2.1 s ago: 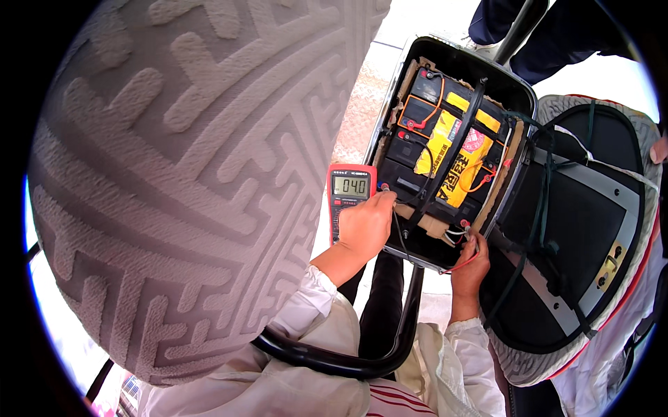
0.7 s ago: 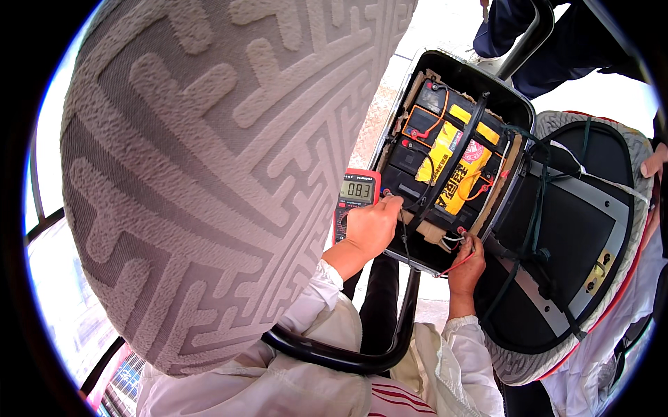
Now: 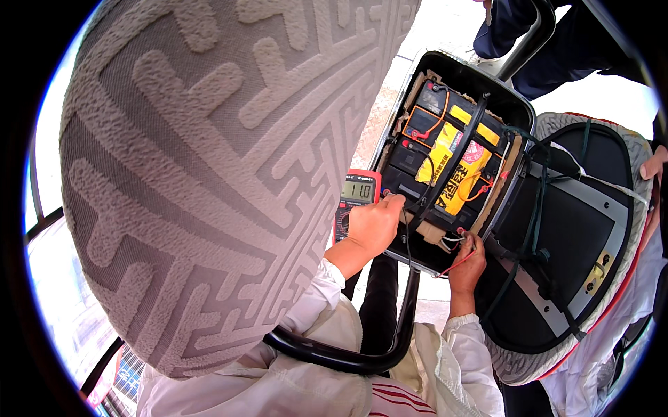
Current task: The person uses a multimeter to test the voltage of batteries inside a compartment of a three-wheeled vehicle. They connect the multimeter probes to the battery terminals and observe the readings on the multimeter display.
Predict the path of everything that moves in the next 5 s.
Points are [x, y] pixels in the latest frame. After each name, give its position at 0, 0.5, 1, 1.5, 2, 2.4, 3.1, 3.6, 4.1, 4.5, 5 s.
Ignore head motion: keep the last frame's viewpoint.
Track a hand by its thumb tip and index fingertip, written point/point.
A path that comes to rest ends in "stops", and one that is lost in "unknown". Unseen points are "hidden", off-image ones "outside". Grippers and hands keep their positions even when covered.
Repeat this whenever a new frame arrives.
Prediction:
multimeter probe with black lead: [390, 196] [401, 188] [401, 146] [399, 143] [400, 142] [403, 142] [402, 137] stops
multimeter probe with red lead: [468, 238] [473, 240] [482, 213] [478, 218] [480, 217] [483, 215] [489, 203] [493, 206] [494, 200] stops
left hand: [398, 207]/[400, 201] [396, 198]/[407, 189] [396, 152]/[405, 142] [392, 144]/[399, 136] [392, 142]/[397, 135] [393, 142]/[397, 134] [396, 134]/[399, 128] [401, 135]/[403, 128] stops
right hand: [469, 237]/[467, 232] [478, 239]/[476, 233] [482, 226]/[486, 215] [479, 229]/[482, 220] [481, 230]/[484, 220] [484, 227]/[487, 217] [490, 213]/[494, 204] [494, 209]/[496, 200] [500, 200]/[498, 197] stops

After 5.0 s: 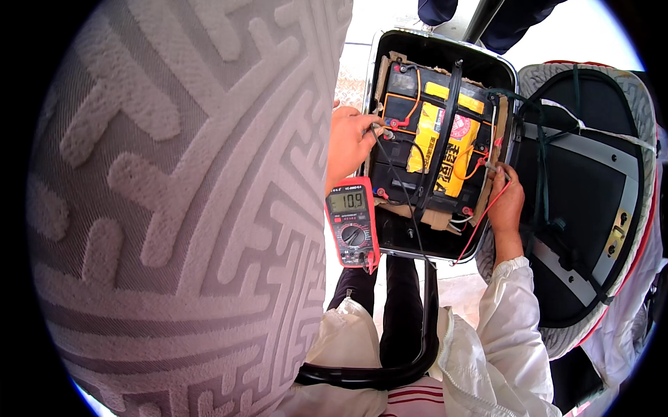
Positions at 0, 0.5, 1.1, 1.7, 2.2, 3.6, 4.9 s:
multimeter probe with black lead: [382, 130] [382, 117] [380, 118] [376, 117] [383, 117] [382, 117] [377, 66]
multimeter probe with red lead: [496, 169] [504, 159] [501, 161] [490, 157] [496, 155] [494, 151] [500, 119]
left hand: [382, 130]/[381, 122] [377, 115]/[379, 107] [373, 118]/[376, 110] [370, 117]/[374, 108] [379, 117]/[380, 110] [378, 115]/[381, 107] [370, 66]/[373, 59]
right hand: [500, 167]/[498, 164] [513, 161]/[509, 158] [509, 164]/[504, 159] [499, 158]/[496, 156] [502, 154]/[498, 151] [501, 147]/[498, 146] [509, 121]/[507, 117]

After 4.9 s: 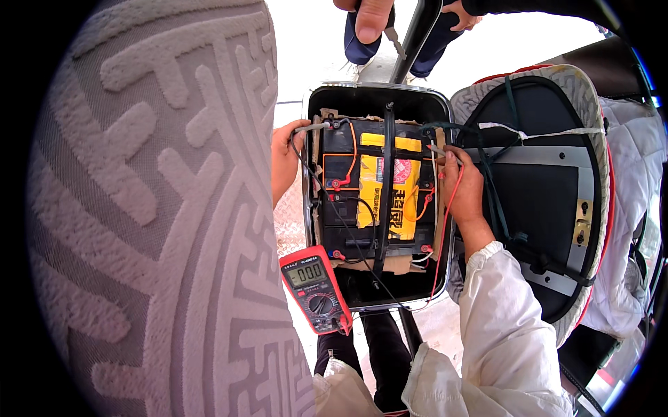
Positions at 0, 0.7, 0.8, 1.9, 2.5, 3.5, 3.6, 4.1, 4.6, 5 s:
multimeter probe with black lead: [311, 127] [312, 126] [313, 126] [322, 125] [319, 124] [316, 121] [330, 119] stops
multimeter probe with red lead: [440, 152] [444, 143] [443, 143] [454, 142] [442, 136] [442, 134] stops
left hand: [303, 129]/[306, 120] [305, 128]/[306, 119] [305, 129]/[307, 119] [313, 126]/[314, 117] [315, 123]/[314, 117] [314, 122]/[315, 115] [323, 122]/[326, 113] stops
right hand: [450, 152]/[446, 148] [454, 143]/[451, 141] [455, 143]/[451, 141] [460, 141]/[456, 138] [449, 134]/[446, 132] [448, 135]/[445, 133] [450, 133]/[446, 132] [445, 128]/[444, 126] [446, 122]/[445, 122] [446, 121]/[445, 123]

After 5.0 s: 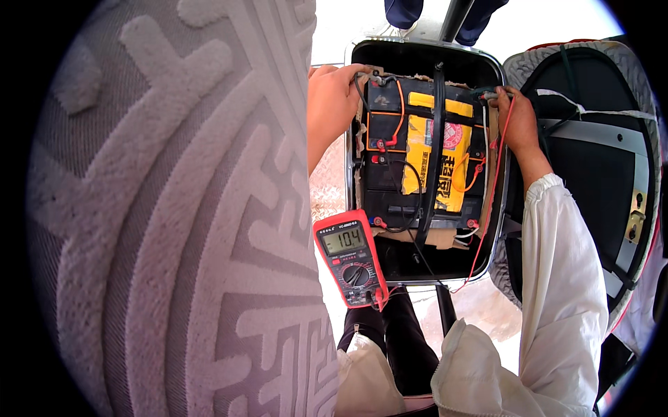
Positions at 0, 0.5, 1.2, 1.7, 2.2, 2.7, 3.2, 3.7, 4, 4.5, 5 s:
multimeter probe with black lead: [371, 76] [366, 78] [368, 78] [372, 79] [368, 82] [357, 155] [355, 158] [369, 160] stops
multimeter probe with red lead: [494, 96] [492, 94] [491, 96] [492, 94] [509, 98] [498, 183] [497, 184] [492, 181] stops
left hand: [361, 76]/[367, 69] [360, 77]/[366, 69] [361, 76]/[367, 69] [366, 78]/[372, 69] [350, 90]/[355, 78] [344, 160]/[350, 150] [340, 161]/[347, 151] [362, 165]/[365, 155] stops
right hand: [497, 87]/[495, 90] [496, 88]/[494, 89] [496, 87]/[494, 89] [496, 84]/[494, 87] [513, 93]/[509, 94] [512, 194]/[504, 185] [508, 192]/[501, 184] [502, 188]/[497, 182] [501, 186]/[498, 179] [501, 183]/[498, 179] [501, 178]/[497, 175]

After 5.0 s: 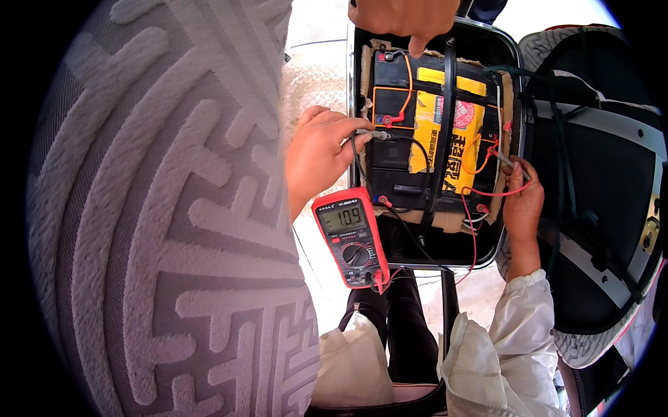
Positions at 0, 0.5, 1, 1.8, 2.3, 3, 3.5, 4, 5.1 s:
multimeter probe with black lead: [373, 133] [376, 133] [374, 132] [383, 192] [381, 189] stops
multimeter probe with red lead: [506, 161] [509, 159] [516, 152] [494, 220] stops
left hand: [366, 138]/[370, 127] [367, 136]/[372, 124] [370, 137]/[373, 125] [380, 192]/[385, 185] [376, 185]/[380, 179] [373, 182]/[375, 176] [373, 182]/[375, 175] [372, 181]/[375, 177] [375, 181]/[380, 178]
right hand: [516, 163]/[512, 160] [518, 157]/[514, 156] [523, 153]/[521, 148] [504, 230]/[502, 219] [506, 228]/[504, 218] [499, 231]/[497, 224] [504, 229]/[500, 223] stops

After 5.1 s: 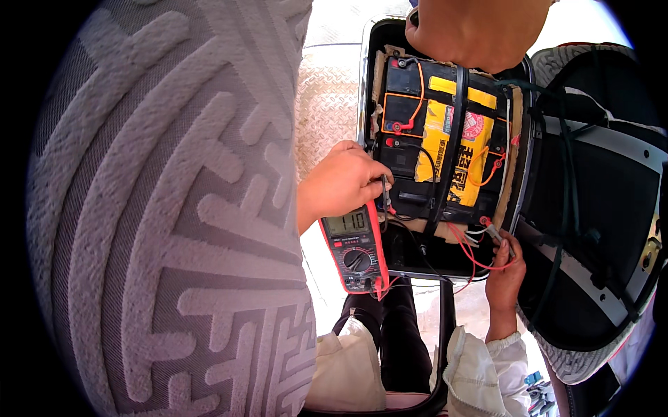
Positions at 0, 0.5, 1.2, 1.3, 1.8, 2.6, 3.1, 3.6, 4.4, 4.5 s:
multimeter probe with black lead: [386, 193] [386, 193] [387, 192] [388, 191] [389, 154] [352, 64] [374, 57] [385, 57] [390, 54] [391, 54]
multimeter probe with red lead: [496, 235] [495, 233] [497, 232] [497, 231] [517, 216] [519, 110] [524, 109] [524, 104] [521, 95] [522, 93]
left hand: [382, 187]/[387, 185] [381, 187]/[386, 187] [377, 188]/[389, 183] [378, 188]/[389, 182] [384, 157]/[389, 148] [364, 65]/[365, 55] [374, 59]/[377, 53] [384, 54]/[380, 48] [390, 52]/[388, 43] [391, 50]/[389, 41]
right hand: [505, 240]/[501, 233] [505, 238]/[501, 230] [505, 234]/[502, 229] [506, 233]/[503, 228] [526, 223]/[521, 212] [525, 110]/[522, 103] [527, 108]/[525, 102] [529, 104]/[524, 98] [525, 92]/[522, 90] [526, 89]/[524, 88]

